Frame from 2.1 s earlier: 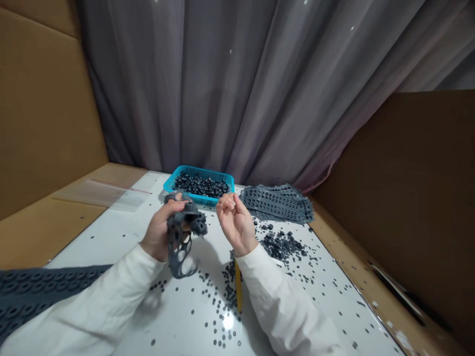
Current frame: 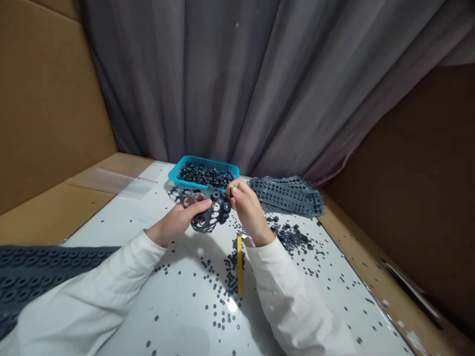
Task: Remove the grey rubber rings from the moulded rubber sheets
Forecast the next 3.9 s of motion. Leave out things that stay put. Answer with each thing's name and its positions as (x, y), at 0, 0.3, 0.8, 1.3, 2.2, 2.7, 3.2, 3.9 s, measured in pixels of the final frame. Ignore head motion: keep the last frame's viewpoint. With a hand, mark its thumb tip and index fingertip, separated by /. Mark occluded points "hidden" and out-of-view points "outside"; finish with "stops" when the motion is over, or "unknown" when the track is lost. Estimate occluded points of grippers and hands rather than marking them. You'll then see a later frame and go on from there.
perforated grey rubber sheet: (207, 208) (204, 212) (201, 219) (190, 207) (191, 214) (183, 253) (182, 240) (188, 224)
left hand: (213, 200)/(215, 204) (212, 205)/(214, 209) (203, 191)/(202, 206) (193, 180)/(201, 189) unknown
right hand: (232, 188)/(232, 198) (214, 205)/(218, 214) (225, 191)/(225, 209) (216, 175)/(218, 173) (203, 195)/(209, 211) (213, 203)/(217, 221) (211, 200)/(216, 217) (202, 208)/(220, 217)

